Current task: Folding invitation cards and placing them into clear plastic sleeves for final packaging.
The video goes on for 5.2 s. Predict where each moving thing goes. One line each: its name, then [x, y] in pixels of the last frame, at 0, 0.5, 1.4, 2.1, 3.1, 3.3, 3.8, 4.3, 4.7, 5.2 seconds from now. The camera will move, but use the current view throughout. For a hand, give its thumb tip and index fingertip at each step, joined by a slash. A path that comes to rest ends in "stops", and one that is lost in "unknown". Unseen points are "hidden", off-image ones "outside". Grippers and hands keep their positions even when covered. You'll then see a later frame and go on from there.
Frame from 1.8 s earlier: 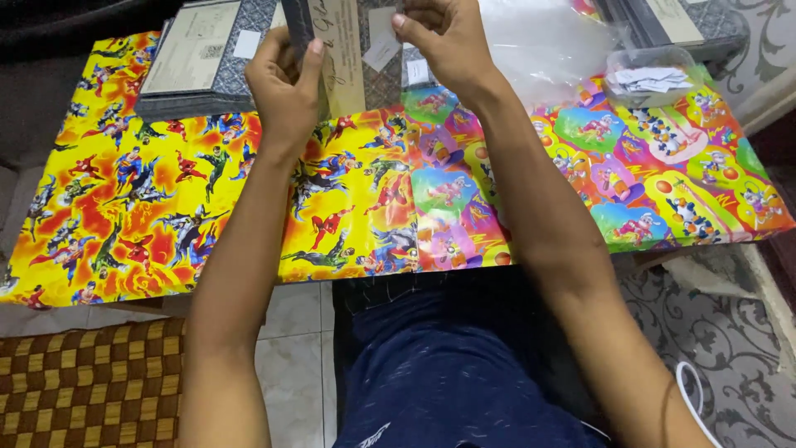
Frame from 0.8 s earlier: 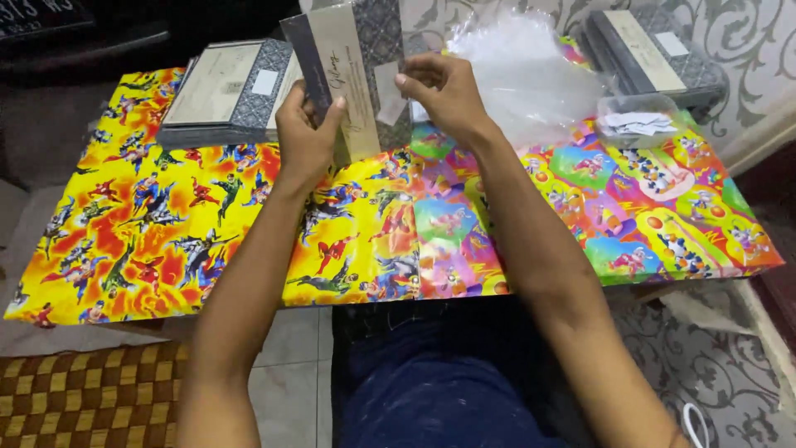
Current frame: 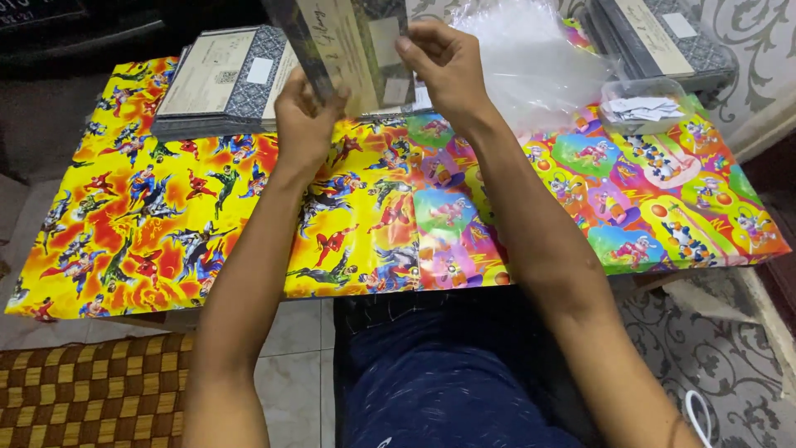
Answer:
folded invitation card in clear sleeve: [350, 44] [328, 49] [338, 53] [370, 64] [371, 87] [374, 90] [378, 81] [380, 91] [379, 88] [370, 74]
left hand: [350, 82]/[335, 63] [342, 96]/[330, 79] [351, 100]/[339, 84] [328, 80]/[313, 53] [327, 79]/[309, 58] [321, 80]/[310, 61] [323, 83]/[309, 63] [331, 92]/[320, 76] [327, 88]/[326, 79] [335, 88]/[326, 81]
right hand: [398, 44]/[394, 36] [397, 53]/[387, 35] [402, 50]/[398, 30] [422, 44]/[446, 8] [428, 71]/[426, 49] [424, 78]/[429, 55] [432, 66]/[436, 46] [426, 87]/[429, 66] [420, 74]/[427, 51] [427, 61]/[432, 41]

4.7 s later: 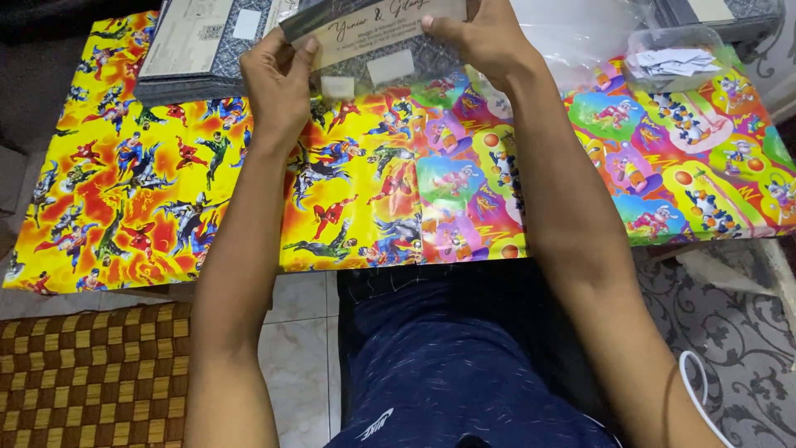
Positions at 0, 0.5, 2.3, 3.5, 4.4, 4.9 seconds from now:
folded invitation card in clear sleeve: [377, 40] [366, 22] [373, 30] [376, 48] [331, 37] [362, 28]
left hand: [317, 40]/[316, 29] [326, 40]/[316, 32] [337, 55]/[326, 40] [329, 51]/[325, 33] [323, 50]/[300, 28] [325, 49]/[306, 21]
right hand: [423, 22]/outside [431, 6]/outside [489, 86]/[497, 72] [443, 25]/[453, 14] [397, 24]/[392, 19] [428, 3]/outside

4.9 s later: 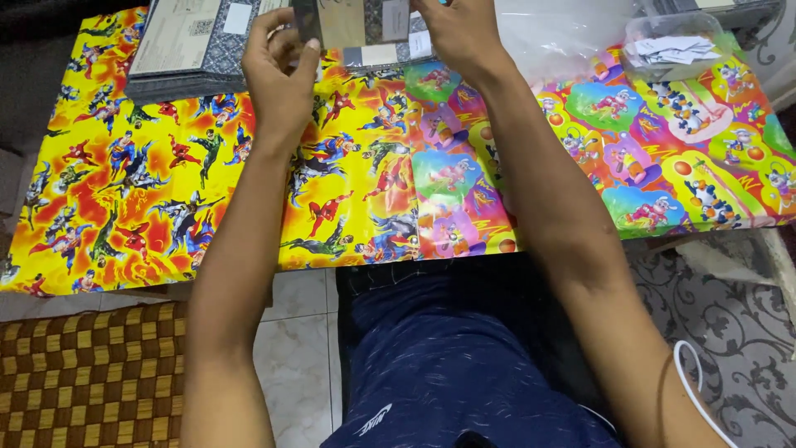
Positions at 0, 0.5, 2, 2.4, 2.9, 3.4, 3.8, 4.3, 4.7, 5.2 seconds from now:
folded invitation card in clear sleeve: [352, 19] [381, 26] [385, 18] stops
cream and navy invitation card: [225, 30] [225, 30] [225, 30] [225, 30] [225, 30] [225, 30] [220, 24] [216, 28] [225, 29] outside
left hand: [315, 41]/[295, 13] [348, 62]/[337, 40] [358, 69]/[344, 46] [346, 65]/[342, 52] [348, 63]/[332, 39] [318, 74]/[297, 32] [297, 55]/[286, 50] [256, 48]/[264, 26] [270, 30]/outside outside
right hand: outside [424, 2]/outside [398, 68]/[423, 28] [397, 61]/[425, 24] [400, 62]/[421, 20] [390, 67]/[410, 15] [388, 65]/[409, 10] [389, 59]/[409, 13] [390, 10]/outside [378, 10]/outside

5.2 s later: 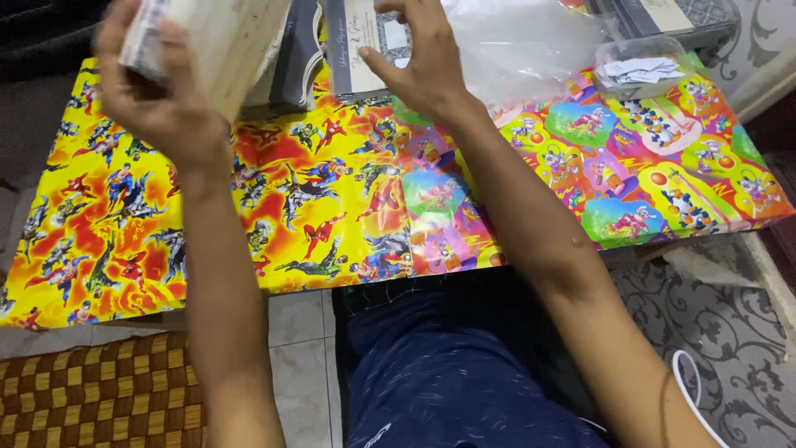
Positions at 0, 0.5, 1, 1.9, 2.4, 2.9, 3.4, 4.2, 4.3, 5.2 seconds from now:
cream and navy invitation card: [218, 44] [300, 54] [373, 104] [387, 110] [391, 114] [386, 112] [385, 110] [388, 103] [387, 105] [375, 75]
left hand: [161, 25]/[131, 8] outside [267, 20]/[254, 12] [305, 101]/[324, 91] [307, 132]/[328, 105] [314, 137]/[332, 120] [319, 135]/[335, 124] [315, 131]/[332, 119] [315, 132]/[333, 120] [321, 120]/[320, 140]
right hand: [361, 47]/[378, 10] [375, 41]/[373, 3] [426, 63]/[417, 14] [470, 96]/[437, 83] [474, 100]/[440, 89] [471, 103]/[438, 93] [469, 112]/[444, 87] [467, 99]/[435, 91] [464, 98]/[434, 92] [440, 89]/[445, 91]

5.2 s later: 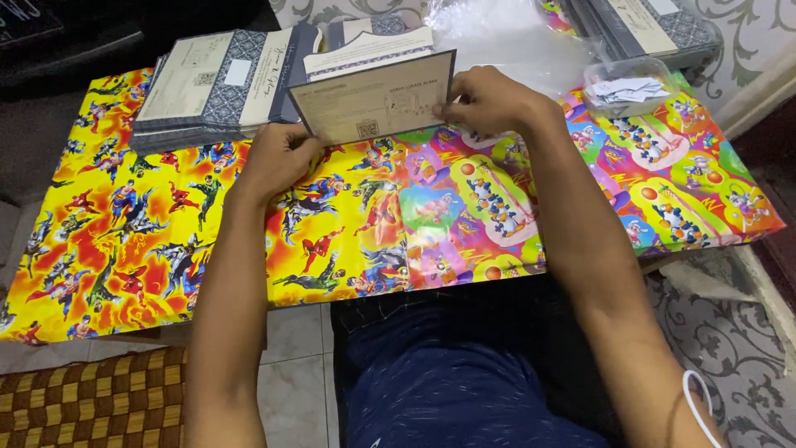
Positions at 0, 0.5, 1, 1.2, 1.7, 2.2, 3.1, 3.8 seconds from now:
cream and navy invitation card: [374, 97] [371, 98] [374, 109] [374, 110] [380, 103] [379, 105] [380, 104] [376, 118]
left hand: [322, 139]/[321, 158] [339, 144]/[310, 156] [324, 129]/[315, 110] [320, 141]/[323, 128] [324, 156]/[327, 152] stops
right hand: [436, 110]/[441, 112] [435, 117]/[455, 121] [431, 118]/[458, 112] [404, 113]/[435, 114] [340, 159]/[362, 146] [323, 168]/[362, 150] [347, 165]/[369, 145] [398, 161]/[417, 140]

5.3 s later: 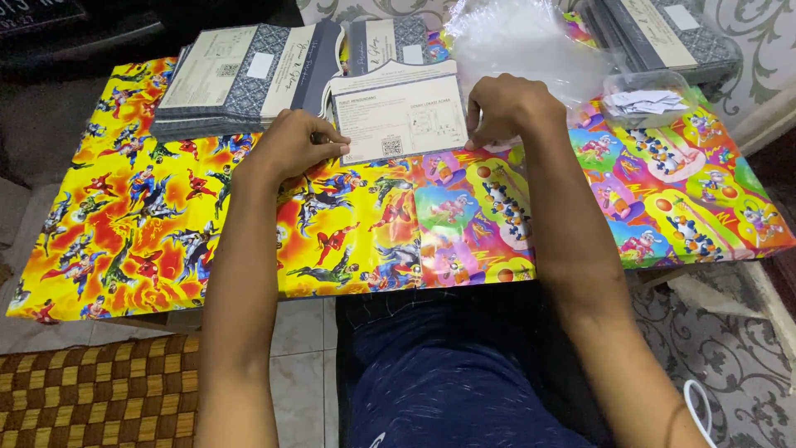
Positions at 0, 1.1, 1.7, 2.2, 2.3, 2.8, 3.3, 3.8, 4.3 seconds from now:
right hand: [472, 151]/[475, 137] [405, 152]/[435, 140] [410, 153]/[433, 142] [411, 154]/[433, 145] [410, 155]/[432, 146] [414, 151]/[436, 144] stops

